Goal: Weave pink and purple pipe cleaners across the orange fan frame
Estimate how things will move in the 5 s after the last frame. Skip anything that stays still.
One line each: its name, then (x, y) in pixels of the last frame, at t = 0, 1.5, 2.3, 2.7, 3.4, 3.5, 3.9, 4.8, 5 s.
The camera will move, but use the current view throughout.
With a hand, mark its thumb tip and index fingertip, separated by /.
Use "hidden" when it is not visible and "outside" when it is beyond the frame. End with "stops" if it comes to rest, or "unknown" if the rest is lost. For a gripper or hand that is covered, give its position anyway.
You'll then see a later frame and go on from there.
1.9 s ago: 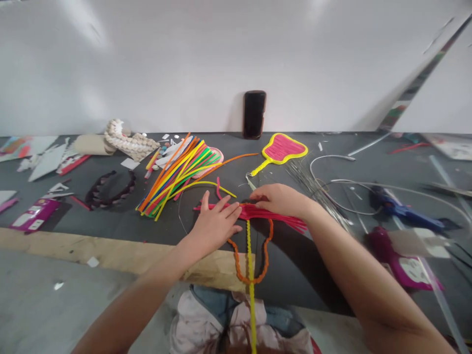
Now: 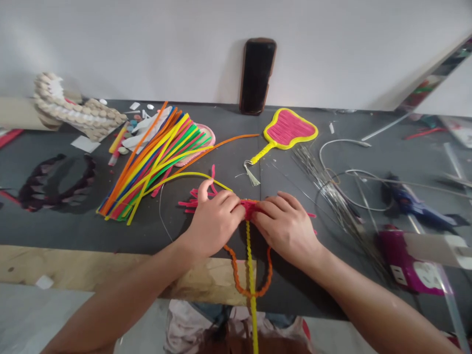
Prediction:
bundle of multicolored pipe cleaners: (150, 163) (150, 163) (141, 159) (138, 156) (149, 157) (151, 155) (153, 153) (156, 165) (156, 165)
single pink pipe cleaner: hidden hidden hidden hidden hidden hidden (168, 135) (336, 204) (319, 239)
left hand: (239, 209)/(238, 216) (226, 203)/(226, 198) (134, 164)/(127, 155) (127, 163)/(123, 155) (135, 163)/(131, 154) (136, 163)/(130, 155) (137, 163)/(130, 154) (183, 178)/(185, 172) (229, 212)/(228, 216)
right hand: (257, 214)/(255, 218) (255, 218)/(249, 214) (219, 198)/(207, 195) (156, 125)/(164, 136) (162, 123)/(168, 127) (161, 128)/(166, 132) (153, 129)/(162, 133) (306, 199)/(289, 199) (297, 228)/(292, 231)

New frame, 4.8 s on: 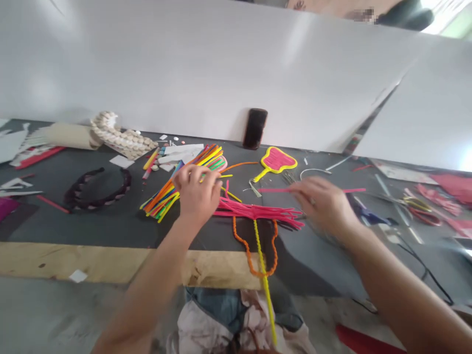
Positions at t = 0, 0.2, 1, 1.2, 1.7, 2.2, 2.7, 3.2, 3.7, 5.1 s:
orange fan frame with yellow handle and pink weave: (257, 233) (257, 234) (249, 230) (249, 229) (250, 227) (250, 227) (252, 228) (253, 229) (250, 228) (247, 227)
single pink pipe cleaner: (313, 191) (309, 223) (286, 222) (284, 215) (269, 212) (270, 212) (266, 211) (262, 209) (262, 209) (257, 207)
left hand: (218, 181)/(217, 179) (246, 209)/(244, 214) (246, 211)/(247, 214) (244, 209)/(243, 214) (224, 197)/(225, 200) (242, 205)/(244, 211) (247, 205)/(246, 210) (246, 204)/(246, 209) (246, 215)/(248, 215) (224, 200)/(228, 201)
right hand: (297, 190)/(288, 193) (294, 219)/(291, 224) (263, 214)/(262, 218) (257, 221)/(253, 221) (251, 237)/(249, 232) (251, 238)/(249, 233) (261, 211)/(261, 212) (260, 207)/(262, 210) (259, 205)/(261, 211) (258, 204)/(257, 209)

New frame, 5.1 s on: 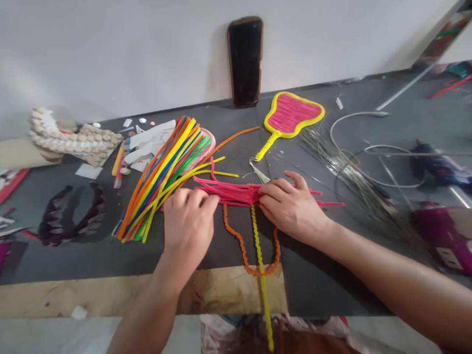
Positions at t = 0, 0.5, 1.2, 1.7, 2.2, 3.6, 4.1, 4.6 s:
single pink pipe cleaner: (262, 205) (263, 205) (257, 203) (257, 202) (256, 200) stops
left hand: (213, 205)/(221, 204) (226, 203)/(228, 203) (216, 201)/(212, 205) (230, 205)/(228, 200) (233, 211)/(247, 200) (232, 208)/(248, 203) unknown
right hand: (264, 200)/(263, 205) (263, 200)/(264, 204) (258, 198)/(259, 202) (257, 198)/(258, 199) stops

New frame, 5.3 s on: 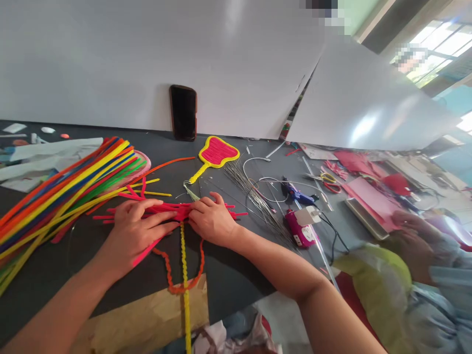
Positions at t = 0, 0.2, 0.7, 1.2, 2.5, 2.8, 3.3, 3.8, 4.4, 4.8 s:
single pink pipe cleaner: (185, 220) (188, 223) (195, 223) (193, 221) (194, 222) (192, 222) (194, 222) (193, 223) (191, 221) (189, 220)
left hand: (164, 230)/(181, 223) (168, 228)/(179, 225) (173, 228)/(184, 227) (176, 225)/(184, 219) (170, 224)/(183, 222) (172, 225)/(181, 224) (173, 224)/(182, 221) stops
right hand: (189, 218)/(192, 220) (191, 221)/(193, 223) (194, 220)/(195, 225) (195, 217)/(194, 222) (223, 221)/(225, 218) (227, 221)/(223, 220) (210, 225)/(207, 223) (202, 226)/(203, 226) (198, 219)/(199, 219) (194, 212)/(193, 216)

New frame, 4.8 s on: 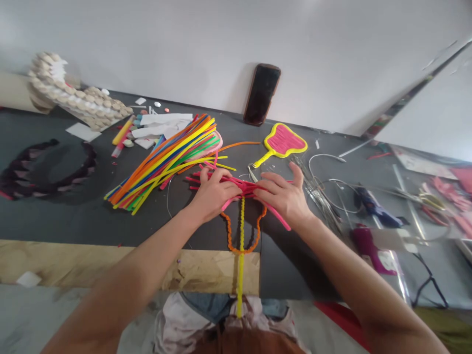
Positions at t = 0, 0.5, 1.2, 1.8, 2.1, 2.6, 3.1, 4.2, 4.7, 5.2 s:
single pink pipe cleaner: (251, 197) (253, 196) (248, 193) (241, 193) (241, 195) (241, 197) (247, 195) stops
left hand: (239, 195)/(243, 193) (237, 191)/(244, 193) (241, 192)/(240, 195) (238, 190)/(240, 193) (236, 190)/(240, 193) (238, 192)/(241, 196) (238, 190)/(238, 195) (249, 216)/(257, 198) (245, 220)/(247, 199) (249, 223)/(247, 199)
right hand: (259, 191)/(255, 194) (254, 191)/(251, 194) (253, 190)/(249, 193) (248, 190)/(244, 195) (246, 192)/(243, 198) (247, 193)/(242, 197) (253, 196)/(253, 202) (258, 208)/(253, 210) (265, 206)/(257, 205) (275, 195)/(269, 197)

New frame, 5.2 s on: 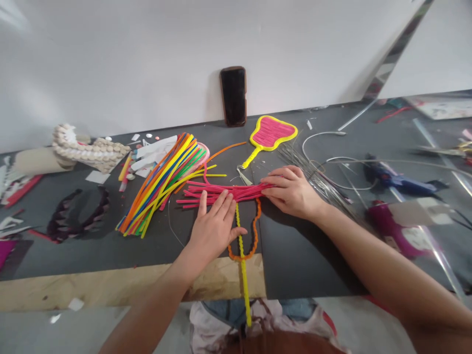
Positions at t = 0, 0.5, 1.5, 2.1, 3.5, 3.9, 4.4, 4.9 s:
orange fan frame with yellow handle and pink weave: (238, 217) (238, 217) (238, 219) (236, 216) (245, 257) (247, 242) (251, 255) (258, 260)
left hand: (245, 227)/(240, 203) (248, 228)/(239, 201) (245, 233)/(237, 203) (218, 228)/(213, 232) (227, 221)/(223, 218) (145, 291)/(93, 287) (211, 214)/(226, 210) (226, 237)/(229, 235)
right hand: (266, 193)/(261, 196) (268, 198)/(253, 195) (246, 210)/(242, 196) (234, 188)/(231, 189) (239, 224)/(239, 228) (242, 203)/(250, 212) (242, 221)/(241, 228) (244, 226)/(241, 232)

